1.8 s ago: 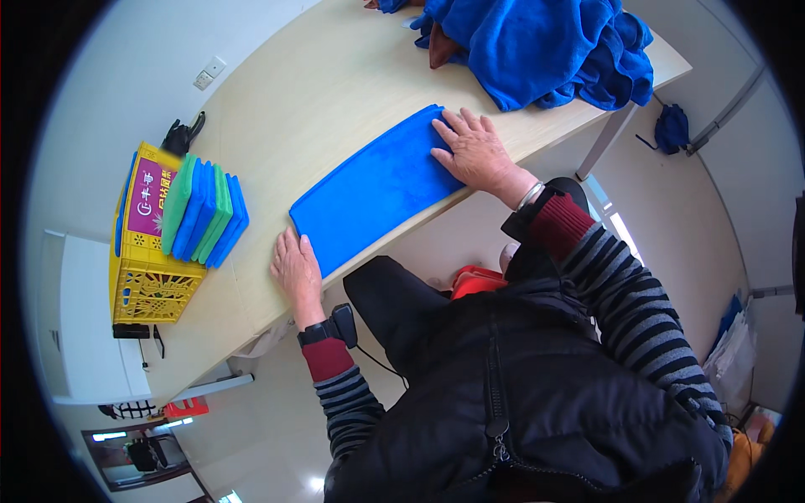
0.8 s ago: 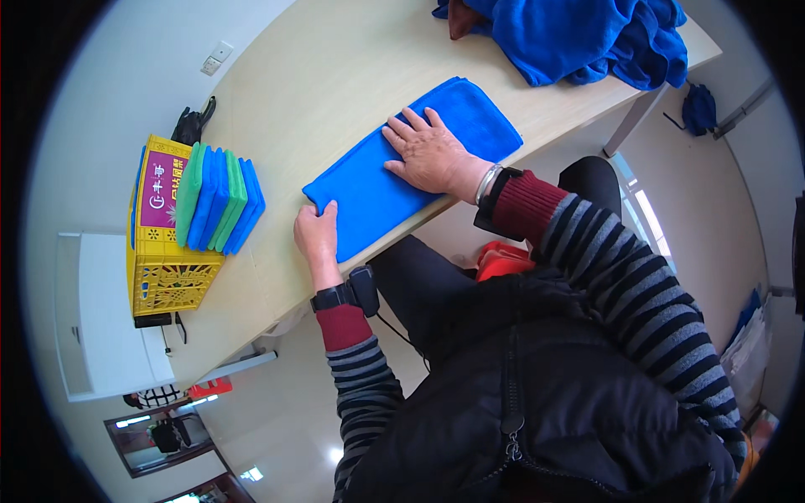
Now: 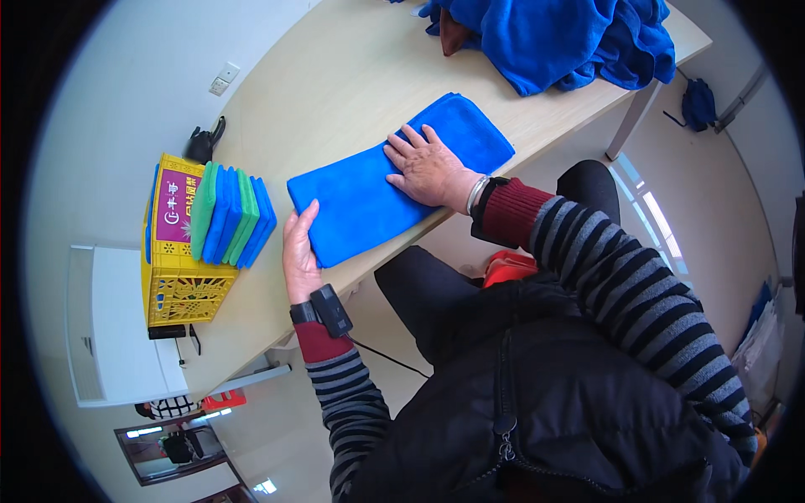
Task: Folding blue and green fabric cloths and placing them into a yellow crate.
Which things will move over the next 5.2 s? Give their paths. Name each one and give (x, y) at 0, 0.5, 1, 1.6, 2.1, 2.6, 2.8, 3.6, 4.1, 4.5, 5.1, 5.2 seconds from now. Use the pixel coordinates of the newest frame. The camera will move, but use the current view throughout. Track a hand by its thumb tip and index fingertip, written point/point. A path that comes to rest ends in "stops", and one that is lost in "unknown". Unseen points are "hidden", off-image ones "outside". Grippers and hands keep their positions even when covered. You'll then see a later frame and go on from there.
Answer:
blue cloth: (400, 180) (397, 168) (451, 140) (448, 146) (455, 143) (450, 157) (445, 160) (443, 167) (413, 169) (403, 167) stops
left hand: (314, 202)/(318, 195) (323, 137)/(329, 138) (458, 107)/(449, 121) (404, 152)/(393, 146) (436, 175)/(426, 146) (427, 146)/(412, 121) (401, 138)/(389, 131) (399, 171)/(392, 159) (351, 175)/(325, 165) (420, 205)/(413, 192) stops
right hand: (390, 178)/(388, 147) (415, 202)/(412, 167) (438, 242)/(426, 204) (446, 234)/(430, 199) (412, 178)/(410, 151) (457, 151)/(452, 118) (456, 151)/(445, 122) (437, 145)/(426, 116) (409, 143)/(410, 114) stops

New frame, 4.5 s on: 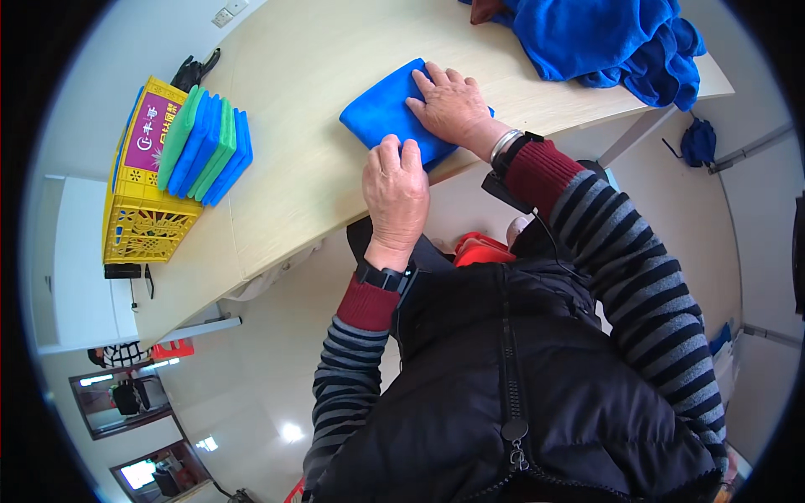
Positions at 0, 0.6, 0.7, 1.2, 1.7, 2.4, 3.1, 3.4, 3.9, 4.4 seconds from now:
blue cloth: (405, 118) (405, 115) (407, 115) (404, 127) (411, 136) (404, 132) (413, 135) stops
left hand: (416, 160)/(412, 144) (412, 161)/(408, 139) (411, 166)/(407, 141) (418, 135)/(391, 103) (411, 156)/(375, 132) (407, 138)/(386, 116) unknown
right hand: (410, 100)/(421, 72) (412, 99)/(423, 71) (412, 98)/(423, 71) (401, 107)/(396, 79) (414, 122)/(411, 93) (405, 133)/(398, 101) (416, 130)/(414, 94) (429, 126)/(429, 88) (417, 107)/(414, 73) (416, 111)/(415, 81)

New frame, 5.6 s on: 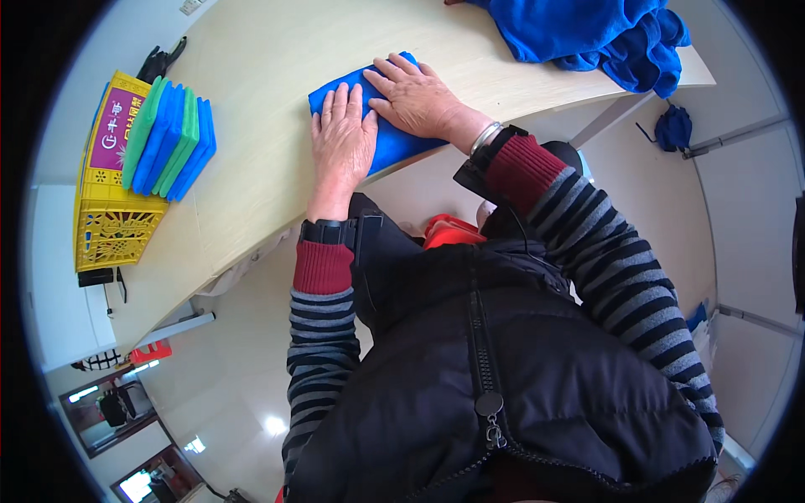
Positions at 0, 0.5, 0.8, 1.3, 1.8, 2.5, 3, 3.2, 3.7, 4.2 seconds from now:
left hand: (370, 113)/(353, 85) (390, 165)/(372, 126) (390, 180)/(368, 139) (397, 162)/(377, 117) (380, 171)/(368, 131) (373, 105)/(346, 81) (336, 117)/(305, 109) (343, 111)/(313, 89) (370, 101)/(349, 80) (375, 161)/(379, 127)
right hand: (372, 101)/(371, 71) (358, 118)/(356, 83) (382, 123)/(377, 91) (372, 148)/(364, 95) (407, 164)/(385, 114) unknown

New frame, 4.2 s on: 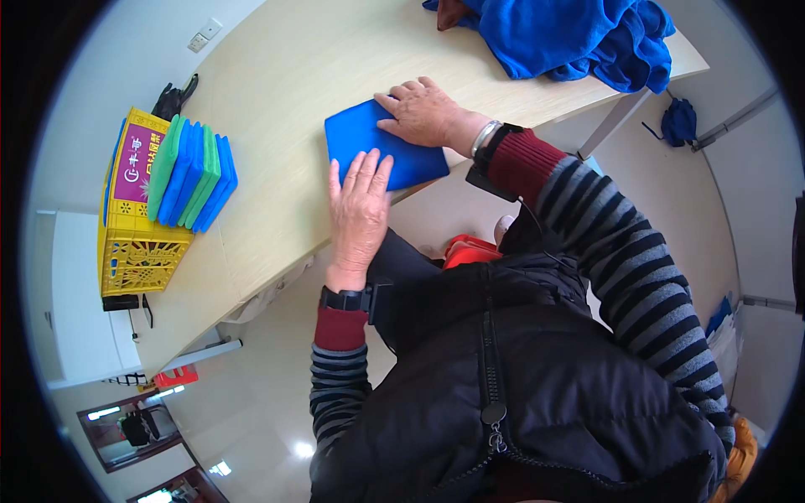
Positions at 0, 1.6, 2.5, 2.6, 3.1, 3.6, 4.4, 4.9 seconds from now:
left hand: (386, 190)/(386, 158) (332, 166)/(306, 152) (345, 159)/(317, 147) (346, 159)/(318, 145) (368, 159)/(339, 141) (330, 151)/(316, 136) (357, 159)/(349, 131) (357, 160)/(347, 133)
right hand: (380, 124)/(379, 96) (344, 146)/(336, 117) (407, 98)/(407, 73) (407, 94)/(405, 66) (361, 146)/(348, 122) (363, 139)/(352, 116) (364, 165)/(352, 136) (420, 104)/(420, 79)

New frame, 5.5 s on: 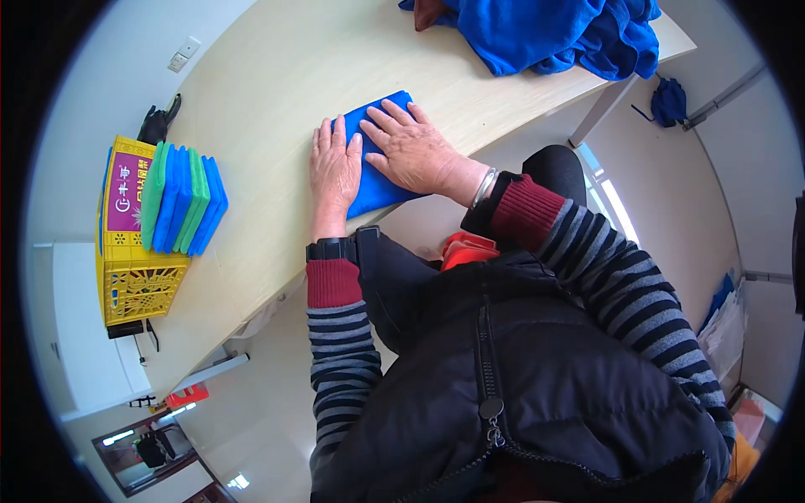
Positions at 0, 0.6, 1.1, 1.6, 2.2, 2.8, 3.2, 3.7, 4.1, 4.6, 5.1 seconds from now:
blue cloth: (374, 153) (366, 172) (346, 245) (263, 290) (149, 187) (145, 203) (120, 182) (150, 184) (136, 180) (144, 186) (160, 198)
left hand: (356, 135)/(338, 115) (376, 256)/(371, 245) (328, 269)/(327, 248) (217, 308)/(221, 287) (133, 206)/(144, 202) (133, 234)/(141, 229) (111, 198)/(119, 193) (149, 213)/(164, 210) (143, 214)/(129, 203) (154, 219)/(145, 204) (137, 222)/(154, 222)
right hand: (366, 157)/(366, 119) (359, 156)/(354, 121) (361, 202)/(350, 169) (390, 172)/(379, 144) (413, 171)/(391, 140) (432, 168)/(399, 141) (424, 165)/(396, 143) (434, 156)/(414, 127) (430, 156)/(412, 126) (419, 144)/(412, 114) (165, 146)/(192, 161)

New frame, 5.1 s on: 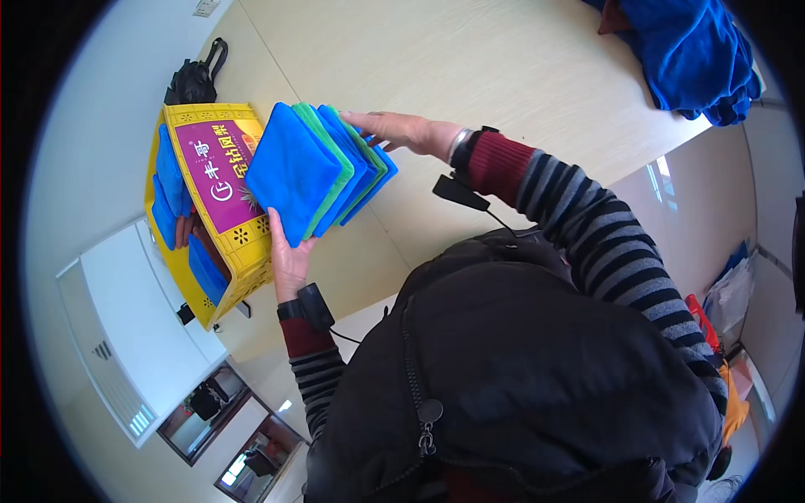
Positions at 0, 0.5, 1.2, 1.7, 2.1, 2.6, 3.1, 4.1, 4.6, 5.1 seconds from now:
left hand: (271, 211)/(282, 200) (275, 205)/(301, 198) (281, 202)/(315, 196) (273, 202)/(312, 192) (276, 201)/(315, 193) (273, 200)/(309, 189) (310, 191)/(256, 169) unknown
right hand: (337, 117)/(346, 125) (331, 133)/(354, 139) (332, 137)/(357, 139) (328, 124)/(353, 131) (301, 141)/(340, 133) (291, 150)/(331, 136) unknown

